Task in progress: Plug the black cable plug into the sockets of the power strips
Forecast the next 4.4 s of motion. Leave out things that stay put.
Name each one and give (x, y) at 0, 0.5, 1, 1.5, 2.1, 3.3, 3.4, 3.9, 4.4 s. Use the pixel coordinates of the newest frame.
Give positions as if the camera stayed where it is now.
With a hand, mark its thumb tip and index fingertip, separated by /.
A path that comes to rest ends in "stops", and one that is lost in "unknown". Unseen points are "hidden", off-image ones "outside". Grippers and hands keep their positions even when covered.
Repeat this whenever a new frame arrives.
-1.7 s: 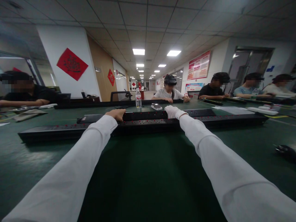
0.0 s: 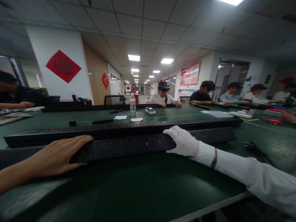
long black power strip: (137, 127) (137, 127) (137, 127) (140, 124) (141, 120) stops
long black power strip: (132, 147) (131, 139) (135, 136) (140, 131) (141, 126) (141, 126) (141, 126) (141, 126) (141, 130)
left hand: (81, 160)/(92, 138) (90, 153)/(98, 135) (100, 143)/(103, 132) (110, 135)/(111, 126) (116, 128)/(116, 121) (117, 131)/(117, 121) (117, 130)/(117, 122) (120, 130)/(118, 124) (116, 134)/(116, 126)
right hand: (167, 150)/(164, 133) (172, 142)/(168, 128) (173, 132)/(175, 126) (173, 127)/(175, 123) (169, 119)/(172, 119) (173, 118)/(176, 119) (173, 119)/(175, 119) (171, 119)/(176, 119) (176, 124)/(183, 124)

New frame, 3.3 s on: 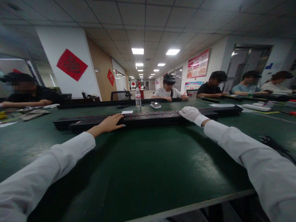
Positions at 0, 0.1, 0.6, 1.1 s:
right hand: (180, 112)/(183, 112) (179, 113)/(182, 112) (178, 113)/(183, 113) (184, 118)/(191, 118)

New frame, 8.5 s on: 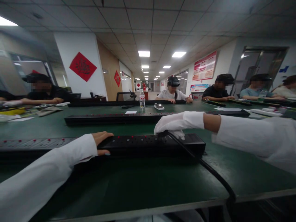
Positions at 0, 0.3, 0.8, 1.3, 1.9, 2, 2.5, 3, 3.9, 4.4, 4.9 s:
black cable plug: hidden (163, 131) (170, 128) (177, 126) (176, 132) (177, 131) (176, 131) stops
left hand: (108, 149)/(111, 136) (109, 149)/(113, 136) (117, 146)/(116, 135) (131, 142)/(128, 132) (131, 142)/(128, 132) (130, 142)/(128, 132) (131, 140)/(129, 132) (131, 139)/(129, 131) (146, 141)/(141, 131) stops

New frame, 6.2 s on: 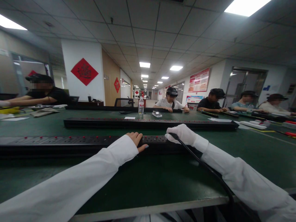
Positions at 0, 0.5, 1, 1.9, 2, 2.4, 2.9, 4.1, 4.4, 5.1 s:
black cable plug: (173, 135) (188, 116) (174, 112) (161, 136) stops
right hand: (168, 134)/(172, 137) (178, 115)/(177, 119) (164, 110)/(166, 112) (156, 136)/(159, 135) stops

